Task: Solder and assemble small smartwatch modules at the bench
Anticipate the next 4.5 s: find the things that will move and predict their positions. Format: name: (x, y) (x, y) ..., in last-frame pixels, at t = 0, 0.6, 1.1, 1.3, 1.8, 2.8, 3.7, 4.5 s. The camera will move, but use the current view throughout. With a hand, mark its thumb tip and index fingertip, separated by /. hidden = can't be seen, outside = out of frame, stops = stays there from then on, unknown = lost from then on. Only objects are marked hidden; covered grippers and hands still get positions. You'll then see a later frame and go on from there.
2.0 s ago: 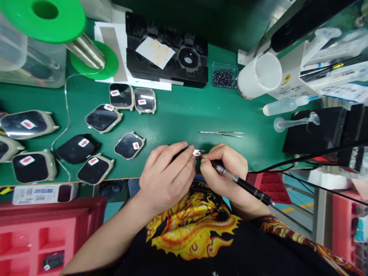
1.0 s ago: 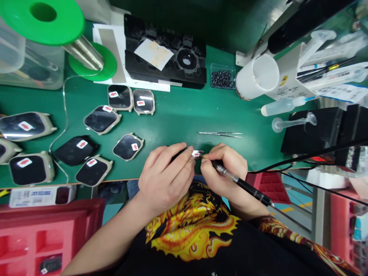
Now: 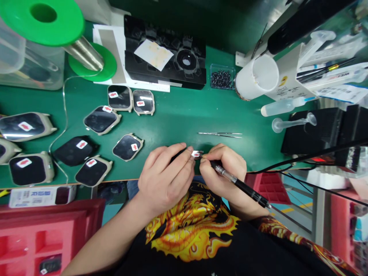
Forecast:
black pen: (236, 182) (237, 182) (237, 181) (237, 181) (238, 182) (239, 182) (249, 163) (249, 162)
small smartwatch module with white label: (197, 154) (197, 154) (197, 154) (197, 154) (197, 154) (197, 154) (198, 158) (201, 166)
right hand: (205, 157)/(205, 163) (206, 157)/(205, 163) (206, 158)/(205, 164) (205, 158)/(205, 163) (206, 158)/(206, 164) (207, 159)/(208, 164) (228, 148)/(224, 138) (244, 152)/(228, 166)

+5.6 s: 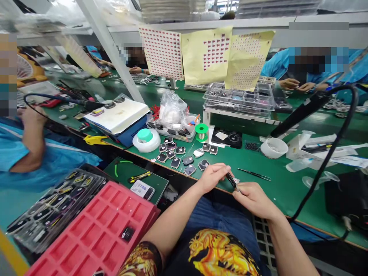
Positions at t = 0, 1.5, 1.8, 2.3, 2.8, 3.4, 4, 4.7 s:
black pen: (231, 181) hidden (319, 147) stops
small smartwatch module with white label: hidden (235, 182) (238, 181) (215, 190) (131, 182) (175, 187) (191, 207) (188, 199)
left hand: (231, 168)/(233, 179) (236, 184)/(238, 183) (235, 186)/(239, 187) (221, 195)/(218, 188) (130, 185)/(126, 180) (176, 187)/(175, 181) (190, 210)/(195, 209) (185, 205)/(185, 197)

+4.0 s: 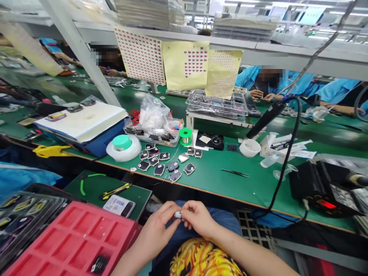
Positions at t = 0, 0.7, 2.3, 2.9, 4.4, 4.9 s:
small smartwatch module with white label: (178, 215) (174, 206) (190, 199) (191, 205) (223, 183) (224, 182)
blue-handled soldering iron: (362, 182) (362, 182) (362, 182) (362, 182) (362, 182) (326, 189)
left hand: (177, 218)/(183, 216) (171, 213)/(171, 205) (187, 205)/(190, 201) (190, 208)/(190, 210) (220, 182)/(221, 182) (220, 181)/(222, 183)
right hand: (178, 213)/(182, 217) (180, 203)/(175, 204) (189, 204)/(189, 189) (192, 209)/(187, 201) outside/(367, 210) unknown

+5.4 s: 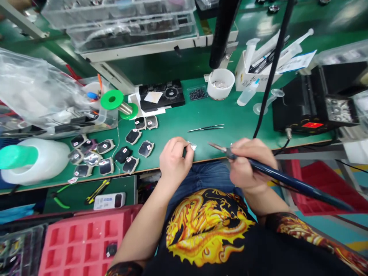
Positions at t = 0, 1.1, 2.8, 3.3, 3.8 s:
blue-handled soldering iron: (270, 172) (228, 147) (220, 160) hidden outside
left hand: (188, 146)/(190, 148) (188, 146)/(189, 148) (188, 145)/(189, 147) (183, 146)/(183, 147) (182, 148)/(181, 147)
right hand: (233, 155)/(230, 155) (209, 145)/(206, 145) (209, 152)/(205, 152) outside outside

